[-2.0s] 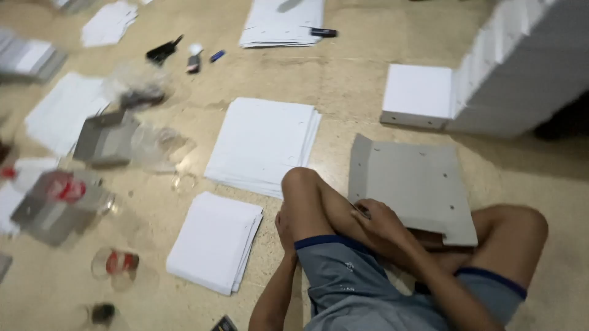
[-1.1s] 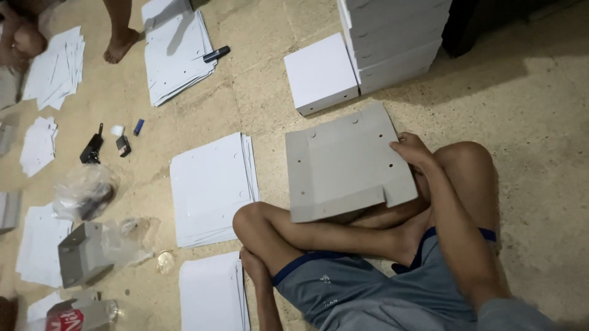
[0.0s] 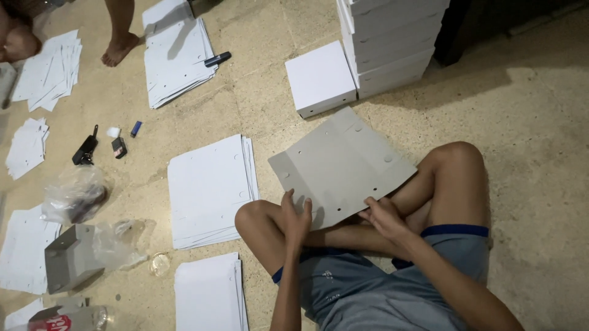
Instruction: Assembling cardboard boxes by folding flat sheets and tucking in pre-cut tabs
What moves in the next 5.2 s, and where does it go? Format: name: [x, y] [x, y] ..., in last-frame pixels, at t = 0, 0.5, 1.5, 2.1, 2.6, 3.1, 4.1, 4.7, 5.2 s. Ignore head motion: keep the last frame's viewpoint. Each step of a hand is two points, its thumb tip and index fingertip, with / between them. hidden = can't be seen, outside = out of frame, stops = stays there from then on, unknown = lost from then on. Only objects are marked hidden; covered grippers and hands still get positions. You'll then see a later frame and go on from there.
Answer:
grey cardboard box blank: [339, 167] [323, 157] [323, 154] [311, 151] [304, 151] [299, 153] [299, 159] [303, 157] [304, 157]
left hand: [308, 198]/[293, 190] [365, 201]/[357, 185] [347, 188]/[351, 184] [345, 178]/[342, 185] [334, 183]/[333, 188] [334, 180]/[334, 180] [340, 185]/[338, 182] [344, 116]/[333, 117] [335, 127]/[335, 123]
right hand: [363, 198]/[363, 206] [339, 205]/[342, 211] [365, 168]/[368, 171] [348, 181]/[352, 187] [342, 182]/[347, 190] [339, 180]/[341, 185] [344, 168]/[347, 177] [350, 142]/[354, 144] [350, 146]/[351, 145]

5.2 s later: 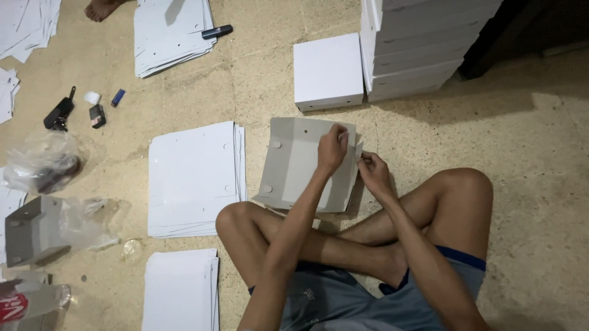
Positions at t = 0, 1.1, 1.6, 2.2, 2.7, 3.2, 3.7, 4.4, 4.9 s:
grey cardboard box blank: [308, 167] [302, 176] [317, 174] [327, 179] [326, 176] [326, 178] [333, 178] [342, 178] [338, 183]
left hand: [346, 136]/[345, 132] [344, 173]/[348, 160] [359, 189]/[363, 178] [284, 166]/[265, 157] [278, 160]/[282, 161] [268, 160]/[275, 166] [279, 149]/[290, 164] [324, 157]/[331, 137] [288, 146]/[292, 148]
right hand: [359, 160]/[360, 157] [351, 159]/[352, 163] [369, 154]/[373, 153] [348, 138]/[358, 127] [297, 159]/[286, 140] [291, 161]/[290, 145] [301, 156]/[300, 137] [340, 128]/[338, 132] [331, 135]/[337, 144]

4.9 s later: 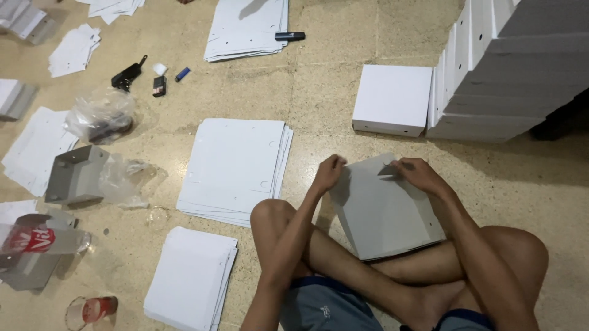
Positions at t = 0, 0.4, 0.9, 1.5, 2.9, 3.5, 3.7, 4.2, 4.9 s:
grey cardboard box blank: [385, 210] [382, 207] [385, 212] [383, 196] [358, 198] [356, 196] stops
left hand: [342, 160]/[345, 162] [340, 169]/[344, 179] [347, 168]/[346, 177] [351, 149]/[343, 152] [385, 233]/[386, 229] [385, 233]/[387, 227] [386, 234]/[388, 226] [386, 233]/[389, 226] [383, 232]/[387, 221]
right hand: [394, 161]/[395, 171] [384, 163]/[393, 172] [392, 162]/[397, 164] [409, 155]/[419, 165] [397, 228]/[399, 229] [391, 224]/[393, 234] [391, 223]/[395, 232] [390, 224]/[393, 232] [387, 222]/[387, 229]

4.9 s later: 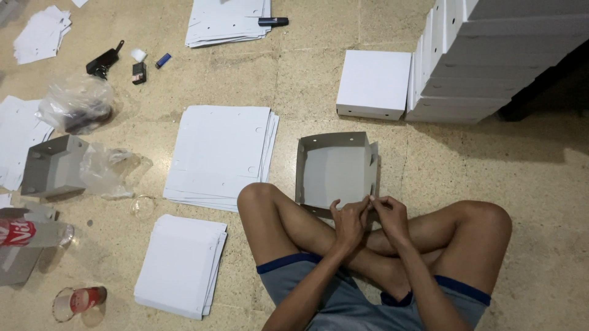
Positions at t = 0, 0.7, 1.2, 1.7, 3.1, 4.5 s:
grey cardboard box blank: [337, 173] [340, 176] [345, 182] stops
left hand: [365, 207]/[370, 197] [368, 208]/[366, 211] [378, 173]/[369, 166] [387, 151]/[383, 154] [380, 167]/[379, 164] [376, 169]/[380, 165]
right hand: [369, 198]/[370, 205] [385, 190]/[378, 196] [402, 168]/[405, 169] [389, 163]/[391, 159] [382, 161]/[380, 168] [379, 165]/[377, 169]

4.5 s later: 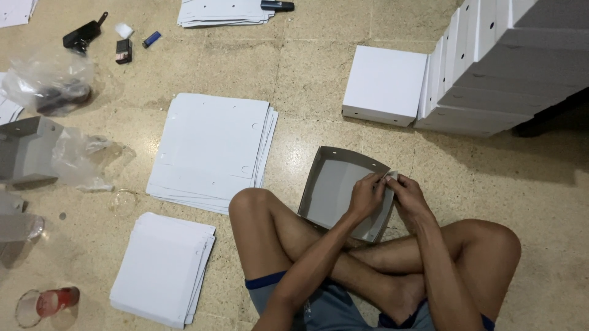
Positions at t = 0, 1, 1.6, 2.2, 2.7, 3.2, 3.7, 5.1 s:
grey cardboard box blank: [345, 191] [346, 191] [352, 193] [356, 196] [360, 203] [359, 204] [360, 203] [356, 164]
left hand: [382, 181]/[386, 176] [388, 190]/[388, 171] [387, 190]/[393, 176] [334, 166]/[323, 151] [328, 168]/[337, 163] [330, 168]/[336, 163] [330, 169]/[337, 163] [330, 199]/[320, 176]
right hand: [386, 176]/[382, 180] [392, 179]/[389, 185] [389, 174]/[397, 177] [394, 180]/[401, 171] [393, 177]/[384, 167] [391, 182]/[384, 173] [392, 179]/[386, 170] [388, 201]/[392, 180]

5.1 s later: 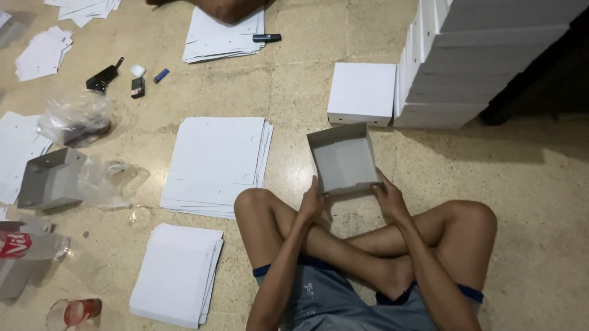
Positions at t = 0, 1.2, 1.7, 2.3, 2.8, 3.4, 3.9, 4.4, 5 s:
grey cardboard box blank: [343, 161] [349, 171] [359, 176] [350, 163] [354, 176] [363, 175] [360, 178] stops
left hand: [325, 196]/[314, 176] [318, 189]/[311, 175] [343, 200]/[327, 179] [327, 184]/[301, 180] [324, 194]/[317, 179] [332, 204]/[327, 185] [329, 211]/[318, 180] [327, 209]/[331, 198] [328, 207]/[329, 204]
right hand: [374, 189]/[376, 172] [380, 212]/[400, 194] [388, 208]/[391, 190] [360, 228]/[365, 218] [370, 218]/[393, 196] [389, 214]/[393, 198] [381, 218]/[400, 195] [381, 216]/[380, 206] [383, 214]/[380, 211]

